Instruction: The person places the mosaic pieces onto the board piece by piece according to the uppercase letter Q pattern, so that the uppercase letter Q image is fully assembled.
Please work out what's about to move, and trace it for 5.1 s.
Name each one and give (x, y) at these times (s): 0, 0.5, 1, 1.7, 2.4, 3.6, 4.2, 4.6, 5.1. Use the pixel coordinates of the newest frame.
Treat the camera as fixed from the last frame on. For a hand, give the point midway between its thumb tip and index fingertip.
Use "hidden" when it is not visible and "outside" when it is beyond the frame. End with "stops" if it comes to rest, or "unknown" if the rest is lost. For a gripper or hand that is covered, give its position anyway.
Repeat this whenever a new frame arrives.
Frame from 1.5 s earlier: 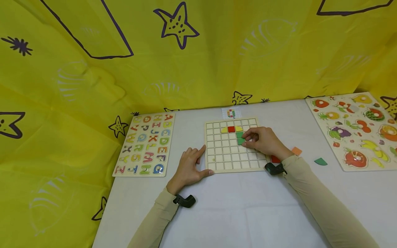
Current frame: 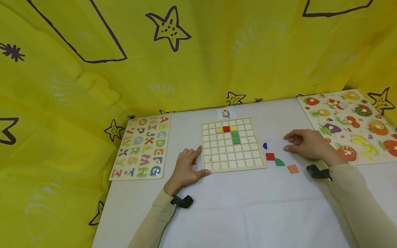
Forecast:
orange square tile: hidden hidden hidden (258, 137) (237, 137) (221, 136) stops
right hand: (287, 145) (288, 149) (281, 144) (260, 137) (239, 136) (225, 136) (223, 136) (223, 136) (232, 133)

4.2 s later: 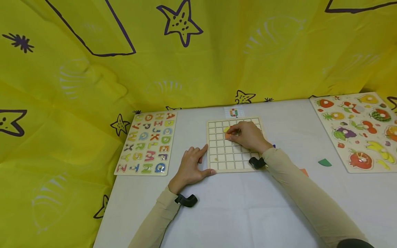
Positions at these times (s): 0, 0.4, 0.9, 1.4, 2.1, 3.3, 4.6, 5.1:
orange square tile: (304, 172) (304, 172) (304, 172) (304, 172) (303, 174) (299, 159) (247, 142) (234, 142)
right hand: (230, 136) (231, 136) (240, 133) (282, 145) (302, 170) (299, 158) (251, 143) (238, 143)

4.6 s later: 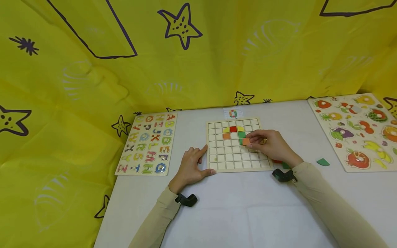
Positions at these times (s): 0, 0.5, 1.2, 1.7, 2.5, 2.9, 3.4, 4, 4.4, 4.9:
orange square tile: (246, 142) (234, 142) (228, 142) stops
green quarter-circle tile: (286, 166) (286, 166) (286, 166) (286, 166) (286, 166) (286, 166) (286, 166) (288, 163) (290, 160) (292, 157)
red square tile: (277, 161) (277, 161) (277, 161) (277, 161) (277, 161) (277, 161) (277, 161) (278, 159) (284, 153) (282, 153)
right hand: (250, 143) (237, 143) (232, 143) (231, 143) (242, 140) (269, 141) (283, 150) (284, 162) (288, 156) (292, 160)

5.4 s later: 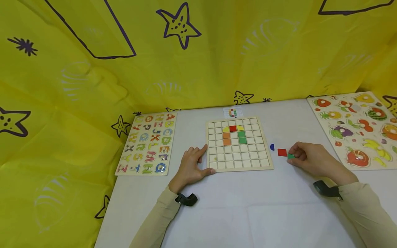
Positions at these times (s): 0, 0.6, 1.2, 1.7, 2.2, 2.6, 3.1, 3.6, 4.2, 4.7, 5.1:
green quarter-circle tile: (291, 156) (285, 149) (264, 147) (249, 145) (235, 146) (229, 149) stops
right hand: (293, 159) (284, 154) (263, 147) (251, 146) (238, 148) (232, 151) (233, 151) (231, 151) (231, 151) (242, 146) (274, 150)

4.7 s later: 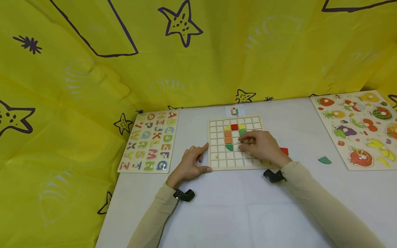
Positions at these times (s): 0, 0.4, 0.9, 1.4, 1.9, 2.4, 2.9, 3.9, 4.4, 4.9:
red square tile: (284, 151) (284, 151) (287, 153) (284, 150) (274, 144) (254, 143) (240, 146) (239, 148) stops
right hand: (243, 145) (275, 149) (286, 154) (287, 150) (276, 145) (258, 144) (246, 147) (244, 149) (243, 148) (252, 146)

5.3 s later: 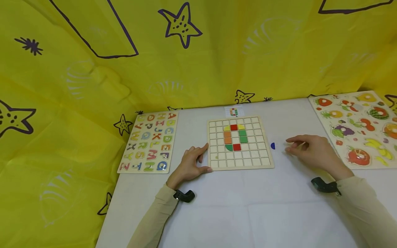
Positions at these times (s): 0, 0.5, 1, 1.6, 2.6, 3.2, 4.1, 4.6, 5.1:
green quarter-circle tile: (323, 160) (324, 160) (313, 160) (312, 159) (261, 147) (247, 148) (243, 147) stops
right hand: (290, 146) (326, 161) (316, 161) (311, 160) (264, 149) (251, 149) (249, 147) stops

